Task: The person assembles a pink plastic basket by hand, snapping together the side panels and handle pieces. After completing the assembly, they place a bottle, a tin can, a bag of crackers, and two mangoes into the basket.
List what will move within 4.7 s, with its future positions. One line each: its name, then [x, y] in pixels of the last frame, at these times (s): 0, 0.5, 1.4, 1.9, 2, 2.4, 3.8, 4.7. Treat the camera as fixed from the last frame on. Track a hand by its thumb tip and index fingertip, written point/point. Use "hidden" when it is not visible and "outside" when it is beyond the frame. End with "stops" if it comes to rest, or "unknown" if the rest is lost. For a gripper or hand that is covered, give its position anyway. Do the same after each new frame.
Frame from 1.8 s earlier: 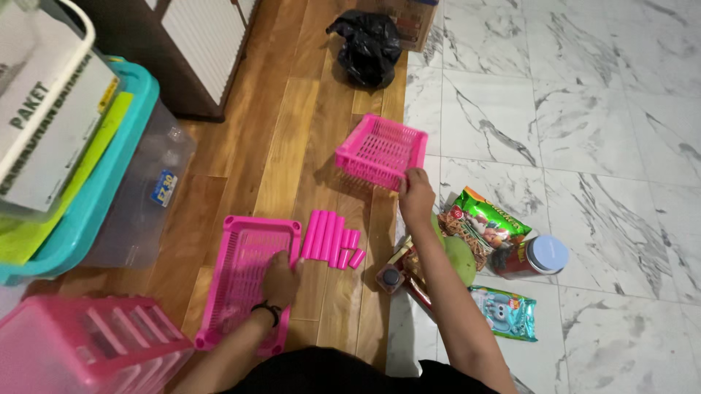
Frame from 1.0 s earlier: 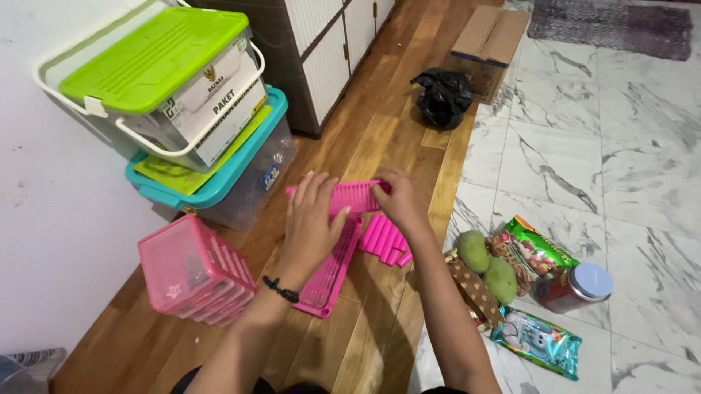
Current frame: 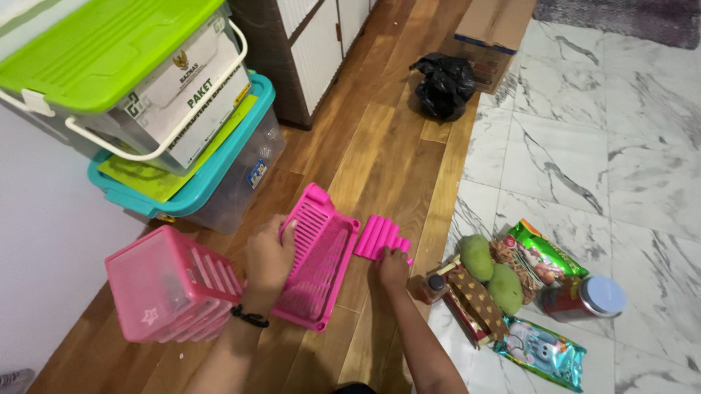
pink slotted basket tray: [307, 224] [300, 219] [305, 217] [317, 218] [322, 221] [330, 225] [303, 242] [295, 227]
long pink plastic tube: [391, 238] [391, 237] [383, 202] [368, 204] [369, 205] [375, 208] [345, 252] [335, 226]
left hand: [293, 221]/[290, 220] [286, 215]/[286, 214] [289, 201]/[287, 196] [298, 199]/[298, 193] [303, 202]/[304, 192] [311, 206]/[313, 192] [330, 220]/[313, 191] [292, 215]/[298, 180]
right hand: [381, 260]/[385, 252] [385, 252]/[391, 241] [399, 219]/[392, 195] [382, 214]/[383, 199] [386, 216]/[384, 193] [379, 213]/[386, 189] [346, 251]/[348, 219] [342, 233]/[344, 203]

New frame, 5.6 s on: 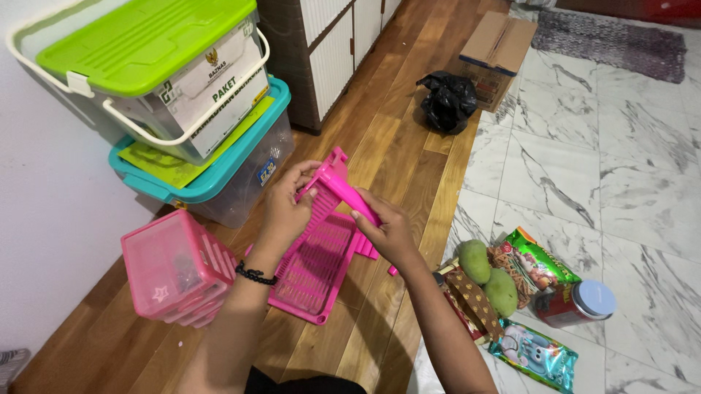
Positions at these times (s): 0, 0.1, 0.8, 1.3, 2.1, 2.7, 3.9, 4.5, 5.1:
pink slotted basket tray: [318, 202] [318, 202] [297, 153] [353, 116] [361, 138] [327, 166] [264, 194] [274, 211] [291, 222]
long pink plastic tube: [353, 199] [353, 199] [367, 206] hidden hidden hidden [326, 242] [324, 260] [315, 298]
long pink plastic tube: [378, 242] [378, 242] [378, 242] [378, 242] [378, 242] [378, 242] [378, 242] [380, 231] [384, 195]
left hand: [316, 192]/[319, 165] [315, 191]/[319, 164] [314, 215]/[327, 199] [330, 228]/[337, 216] [343, 217]/[334, 195] [322, 199]/[317, 181] [278, 195]/[263, 176] [277, 209]/[267, 191] [281, 201]/[283, 190]
right hand: [353, 214]/[356, 187] [353, 214]/[356, 187] [405, 176]/[398, 163] [401, 183]/[402, 164] [399, 198]/[400, 184] [374, 215]/[372, 205] [378, 217]/[380, 212] [372, 255]/[371, 251] [384, 192]/[389, 181]

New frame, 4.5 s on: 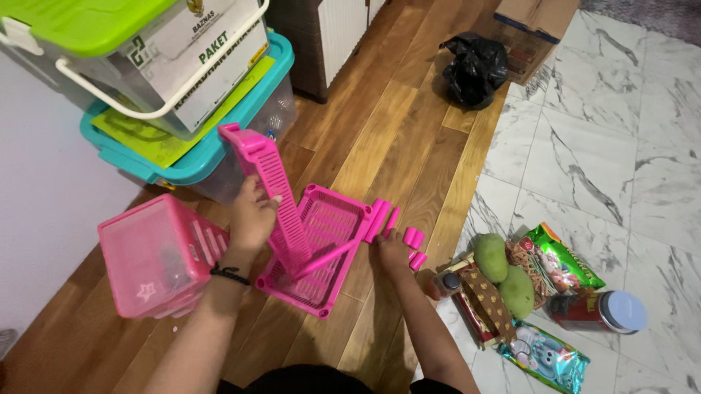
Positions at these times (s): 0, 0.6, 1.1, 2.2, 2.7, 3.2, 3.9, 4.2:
pink slotted basket tray: [274, 200] [293, 214] [336, 211] [349, 225] [348, 211] [336, 199] [323, 206] [316, 209]
long pink plastic tube: [329, 257] [318, 300] hidden hidden hidden [295, 286] [338, 238] [354, 220]
long pink plastic tube: [391, 222] [411, 210] [431, 277] [439, 303] [404, 313] [392, 337] [310, 336] [311, 316]
left hand: [278, 199]/[266, 176] [282, 191]/[285, 178] [327, 195]/[329, 180] [344, 214]/[359, 192] [367, 216]/[370, 176] [347, 203]/[356, 174] [324, 185]/[323, 165] [316, 181]/[315, 174]
right hand: [380, 243]/[378, 238] [401, 184]/[407, 170] [392, 201]/[386, 183] [395, 201]/[401, 195] [376, 217]/[380, 212] [365, 220]/[368, 213] [322, 272]/[320, 261] [317, 278]/[313, 272]

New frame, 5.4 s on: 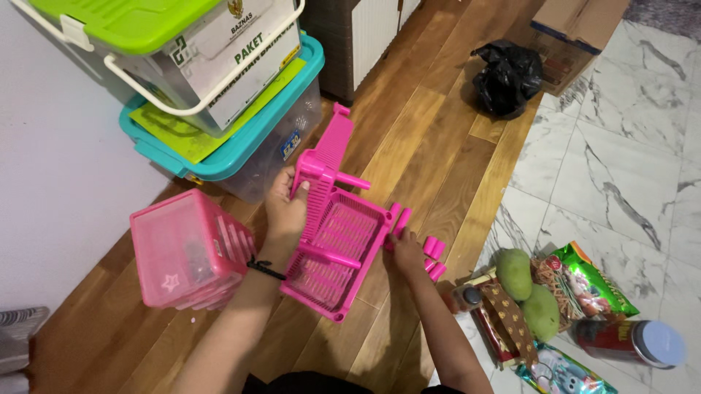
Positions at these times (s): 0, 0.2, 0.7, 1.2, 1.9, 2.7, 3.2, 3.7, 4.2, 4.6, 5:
pink slotted basket tray: [320, 181] [322, 181] [341, 177] [370, 211] [376, 226] [378, 229] [380, 225] [388, 204] [375, 185] [369, 169] [353, 185]
long pink plastic tube: [353, 181] [356, 185] [386, 180] [413, 231] [412, 244] [403, 243] [410, 219] [418, 197] [425, 175] [425, 136] [416, 113]
long pink plastic tube: [331, 255] [333, 259] [338, 260] [362, 288] [363, 299] [362, 308] [367, 307] [366, 293] [356, 280] [372, 267] [389, 253]
long pink plastic tube: [401, 223] [399, 223] [441, 225] [436, 214] [429, 234] [421, 234] [417, 235] [411, 239] [379, 291] [383, 278] [368, 295]
left hand: [309, 181]/[308, 169] [310, 182]/[311, 172] [319, 183]/[322, 169] [359, 186]/[361, 171] [372, 185]/[378, 185] [379, 193]/[381, 177] [379, 201]/[384, 180] [358, 187]/[379, 183] [363, 192]/[370, 193] [354, 193]/[358, 186] [350, 175]/[353, 164]
right hand: [391, 246]/[389, 236] [391, 245]/[390, 239] [435, 212]/[443, 210] [422, 205]/[427, 179] [410, 222]/[419, 199] [403, 224]/[412, 204] [402, 226]/[414, 206] [393, 228]/[407, 207] [361, 271]/[362, 251] [365, 271]/[377, 256] [361, 285]/[367, 270]

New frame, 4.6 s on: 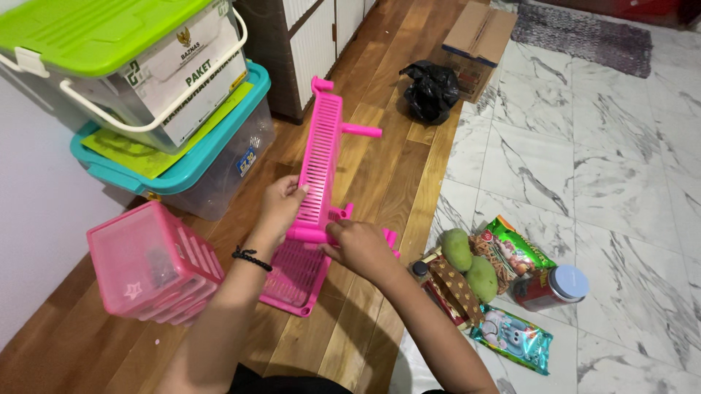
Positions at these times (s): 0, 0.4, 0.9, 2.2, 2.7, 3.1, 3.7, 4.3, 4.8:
pink slotted basket tray: [318, 164] [304, 175] [290, 192] [275, 174] [274, 190] [274, 195] [271, 196] [278, 195] [311, 192]
long pink plastic tube: [361, 130] [348, 109] [311, 115] [313, 123] [325, 156] [328, 161] [321, 154] [323, 145] [355, 140]
long pink plastic tube: [330, 245] [342, 231] [334, 217] hidden [321, 208] [322, 218] [321, 217] [321, 221] [347, 221]
long pink plastic tube: [332, 236] [323, 256] [311, 268] [301, 241] [283, 253] [279, 266] [286, 266] [287, 270] [319, 270]
long pink plastic tube: [347, 211] [347, 211] [347, 211] [347, 211] [347, 211] [347, 211] [352, 230] [367, 256] [369, 266]
left hand: [307, 187]/[311, 181] [299, 167]/[302, 158] [259, 148]/[270, 150] [230, 186]/[241, 176] [225, 199]/[238, 191] [218, 199]/[231, 192] [224, 198]/[237, 193] [237, 190]/[249, 184] [279, 178]/[288, 174]
right hand: [323, 250]/[333, 236] [323, 265]/[326, 250] [332, 272]/[328, 261] [368, 221]/[364, 207] [364, 216]/[356, 204] [362, 231]/[357, 213] [363, 229]/[355, 216] [372, 242]/[373, 243] [371, 274]/[375, 270]

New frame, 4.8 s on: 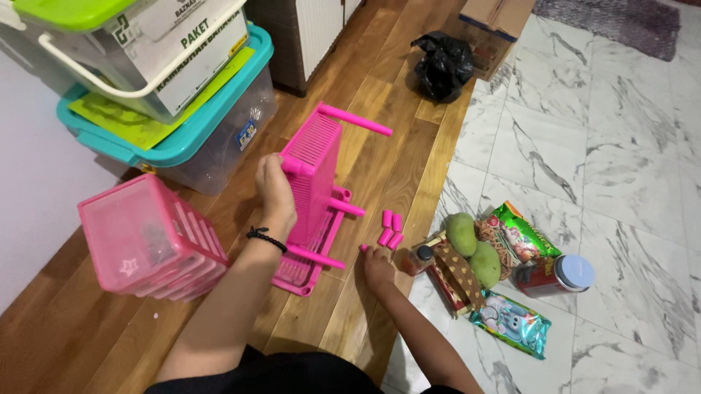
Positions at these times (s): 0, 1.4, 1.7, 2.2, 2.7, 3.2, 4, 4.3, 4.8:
pink slotted basket tray: [309, 175] [335, 189] [335, 186] [334, 186] [330, 183] [321, 189] [348, 165] [347, 136] [355, 138]
long pink plastic tube: [357, 120] [389, 143] [388, 142] [389, 148] [388, 148] [353, 137] [403, 126] [415, 95] hidden
long pink plastic tube: [315, 257] [333, 268] [333, 267] [330, 268] [312, 262] [327, 244] [326, 248] [338, 240] [328, 237]
long pink plastic tube: [366, 251] [350, 207] [350, 206] [342, 209] [338, 208] [376, 158] [377, 182] [394, 200] [422, 217]
left hand: [274, 159]/[284, 155] [317, 177]/[330, 182] [315, 177]/[329, 182] [310, 180]/[324, 186] [311, 171]/[327, 176] [320, 160]/[329, 154] [339, 177]/[343, 157] [360, 195]/[368, 175] [292, 153]/[276, 145]
right hand: [367, 258]/[372, 254] [362, 218]/[356, 207] [355, 218]/[351, 203] [338, 217]/[348, 205] [336, 221]/[344, 204] [325, 254]/[326, 239] [368, 189]/[375, 179] [383, 201]/[391, 196] [424, 213]/[412, 208]

